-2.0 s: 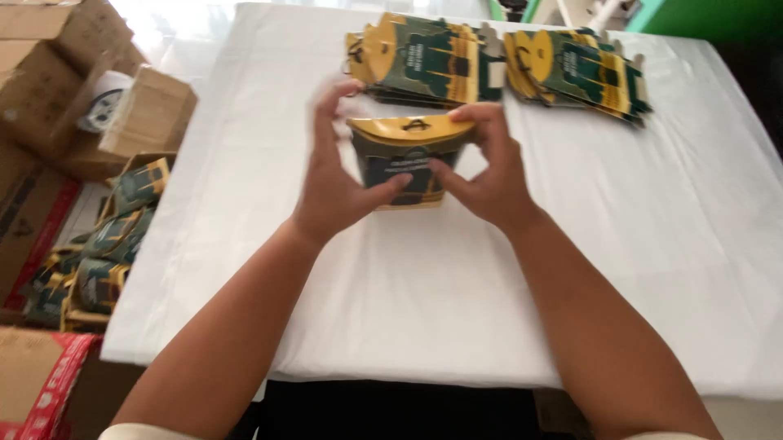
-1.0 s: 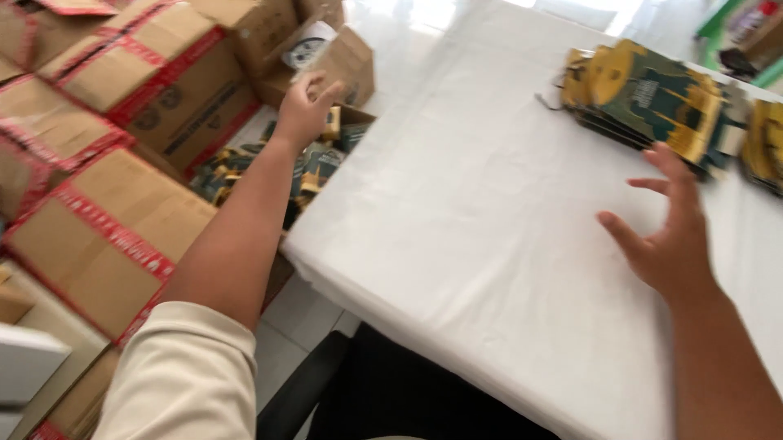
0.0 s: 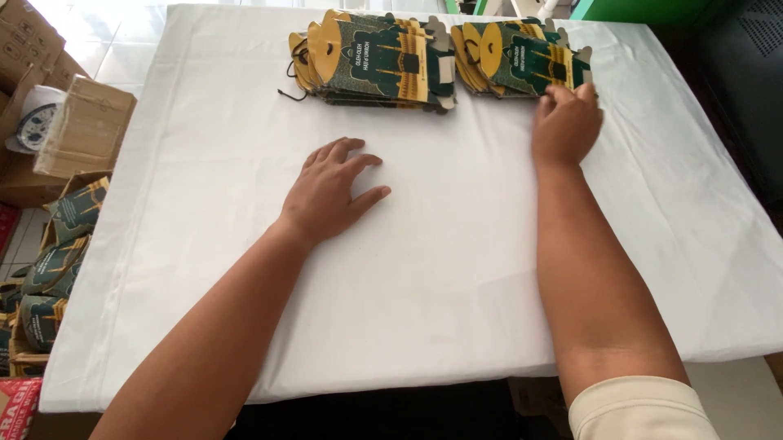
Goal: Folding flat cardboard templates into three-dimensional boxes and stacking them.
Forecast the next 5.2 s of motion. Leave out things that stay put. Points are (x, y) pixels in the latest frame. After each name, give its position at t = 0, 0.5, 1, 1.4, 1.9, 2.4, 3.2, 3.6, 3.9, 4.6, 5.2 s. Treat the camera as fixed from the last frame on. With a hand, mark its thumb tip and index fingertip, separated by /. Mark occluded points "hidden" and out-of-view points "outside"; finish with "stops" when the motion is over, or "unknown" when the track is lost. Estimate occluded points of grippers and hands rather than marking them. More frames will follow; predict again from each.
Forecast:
green and yellow cardboard gift box: (529, 57) (532, 44) (356, 92) (328, 148) (326, 161) (320, 163) (321, 168) (332, 171) (336, 172) (324, 172) (318, 175)
left hand: (386, 189)/(377, 166) (384, 189)/(378, 159) (275, 128)/(277, 75) (328, 142)/(320, 128) (350, 172)/(330, 136) (338, 187)/(258, 112) (312, 150)/(326, 132) (359, 163)/(362, 127) (355, 192)/(378, 141) (352, 211)/(373, 157) (359, 210)/(369, 169)
right hand: (552, 98)/(550, 88) (620, 65)/(599, 59) (448, 112)/(434, 98) (395, 153)/(399, 122) (380, 157)/(385, 120) (377, 153)/(366, 133) (397, 149)/(397, 136) (378, 191)/(372, 170) (375, 194)/(376, 173) (380, 202)/(374, 175) (394, 192)/(385, 139)

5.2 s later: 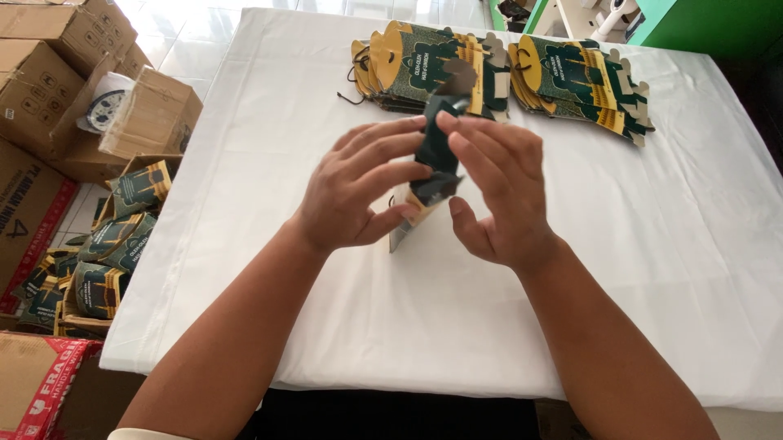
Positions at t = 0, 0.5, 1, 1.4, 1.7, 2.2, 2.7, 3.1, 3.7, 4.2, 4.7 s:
green and yellow cardboard gift box: (428, 165) (439, 167) (430, 161) (426, 157) (426, 154) (423, 149) (419, 152) (427, 177) (435, 180) (426, 171) (430, 167)
left hand: (417, 210)/(428, 173) (416, 210)/(425, 176) (420, 199)/(408, 152) (414, 193)/(412, 175) (412, 192)/(417, 174) (417, 200)/(416, 166) (382, 150)/(380, 92) (438, 222)/(419, 146) (429, 229)/(435, 167) (415, 204)/(407, 142) (424, 202)/(418, 176)
right hand: (452, 196)/(452, 144) (457, 202)/(473, 148) (435, 198)/(460, 173) (435, 191)/(430, 159) (428, 185)/(416, 167) (423, 203)/(429, 161) (464, 147)/(469, 122) (437, 190)/(427, 170) (430, 221)/(445, 196) (423, 212)/(449, 188) (431, 198)/(428, 183)

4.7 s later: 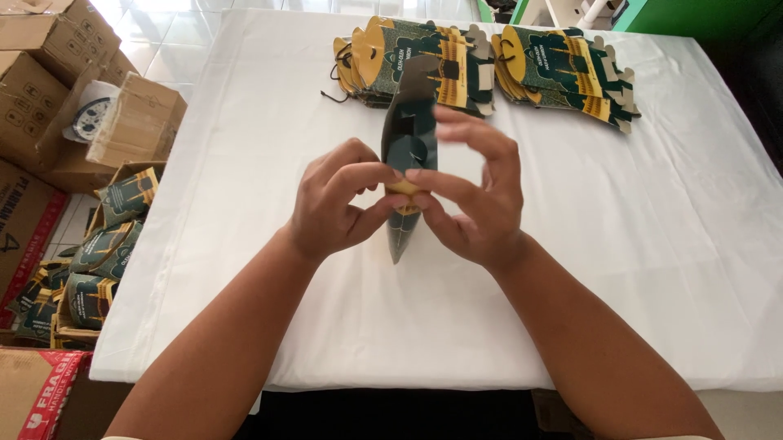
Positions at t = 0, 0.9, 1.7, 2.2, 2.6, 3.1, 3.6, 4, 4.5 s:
green and yellow cardboard gift box: (410, 163) (404, 142) (411, 147) (417, 163) (421, 165) (422, 165) (421, 165) (413, 168) (400, 154)
left hand: (406, 198)/(399, 172) (401, 171)/(363, 132) (389, 169)/(390, 117) (406, 192)/(379, 176) (408, 194)/(379, 181) (409, 194)/(380, 181) (409, 193)/(378, 184) (416, 185)/(415, 146) (389, 159)/(401, 126)
right hand: (412, 194)/(409, 179) (454, 215)/(457, 140) (451, 142)/(437, 148) (412, 164)/(427, 168) (413, 175)/(434, 177) (416, 176)/(434, 184) (416, 178)/(433, 185) (449, 183)/(406, 149) (432, 163)/(419, 144)

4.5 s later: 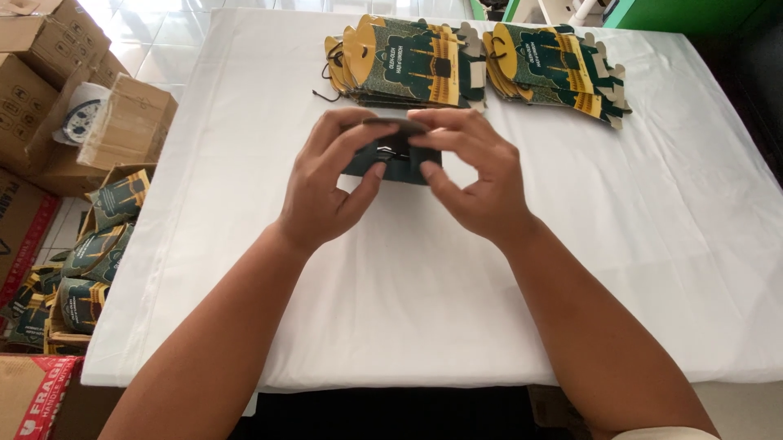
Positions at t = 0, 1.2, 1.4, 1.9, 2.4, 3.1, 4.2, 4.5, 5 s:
green and yellow cardboard gift box: (391, 153) (378, 141) (386, 132) (393, 136) (383, 138) (410, 172) (407, 166) (408, 167) (405, 154)
left hand: (381, 158)/(392, 125) (391, 157)/(382, 149) (387, 170)/(385, 120) (369, 156)/(359, 126) (345, 130)/(321, 103) (430, 238)/(400, 178) (410, 216)/(389, 179) (415, 222)/(391, 180) (412, 198)/(386, 167)
right hand: (424, 162)/(410, 143) (405, 167)/(406, 140) (419, 153)/(425, 120) (430, 145)/(443, 125) (401, 181)/(413, 136) (446, 157)/(429, 132) (409, 166)/(424, 144) (415, 163)/(423, 142) (396, 193)/(434, 111)

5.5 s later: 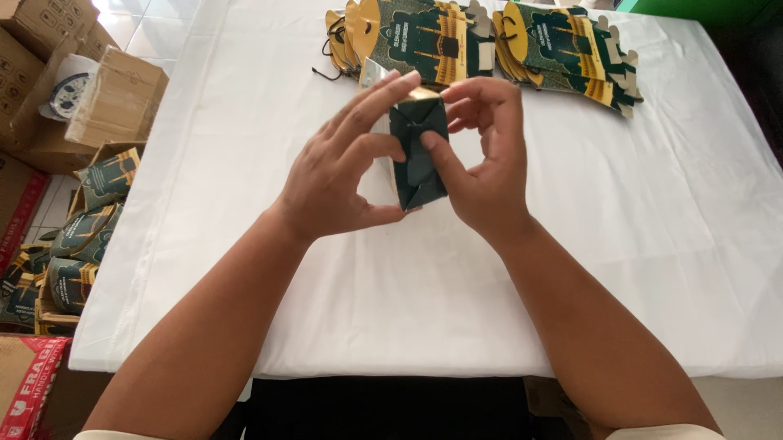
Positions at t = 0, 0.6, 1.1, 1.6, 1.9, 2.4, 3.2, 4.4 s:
green and yellow cardboard gift box: (412, 142) (406, 136) (396, 130) (405, 137) (407, 141) (361, 107) (409, 128) (433, 157)
left hand: (421, 192)/(397, 156) (425, 190)/(391, 142) (400, 169)/(333, 58) (392, 178)/(373, 120) (393, 181)/(375, 124) (357, 112)/(314, 55) (406, 170)/(375, 119) (435, 197)/(414, 122)
right hand: (430, 134)/(455, 98) (417, 158)/(432, 98) (423, 158)/(421, 104) (422, 176)/(437, 103) (424, 175)/(441, 119) (450, 137)/(495, 70) (479, 95)/(487, 86) (522, 160)/(512, 180)

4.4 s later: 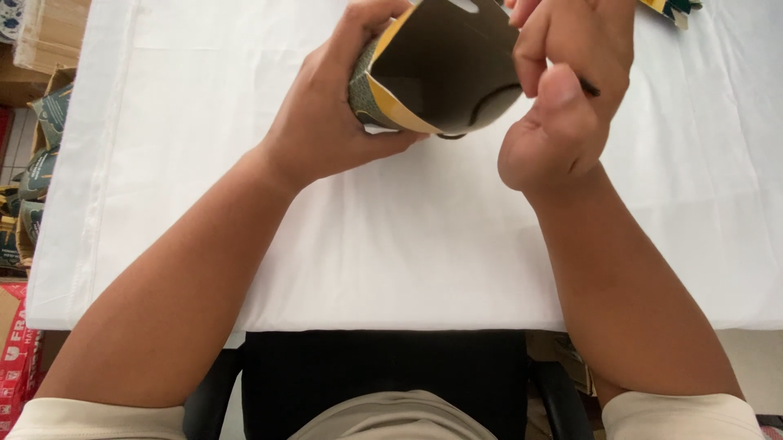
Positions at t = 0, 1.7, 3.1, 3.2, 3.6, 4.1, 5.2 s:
green and yellow cardboard gift box: (434, 67) (395, 66) (389, 68) (389, 60) (398, 56) (396, 53) outside
left hand: (435, 125)/(409, 16) (384, 63)/(371, 19) (361, 38)/(333, 25) (360, 33)/(344, 26) (382, 47)/(378, 8) (386, 28)/(390, 6) outside
right hand: (566, 64)/(540, 99) (431, 55)/(432, 8) (445, 51)/(472, 11) (442, 42)/(463, 23) (441, 57)/(462, 30) (422, 43)/(418, 5) (419, 82)/outside

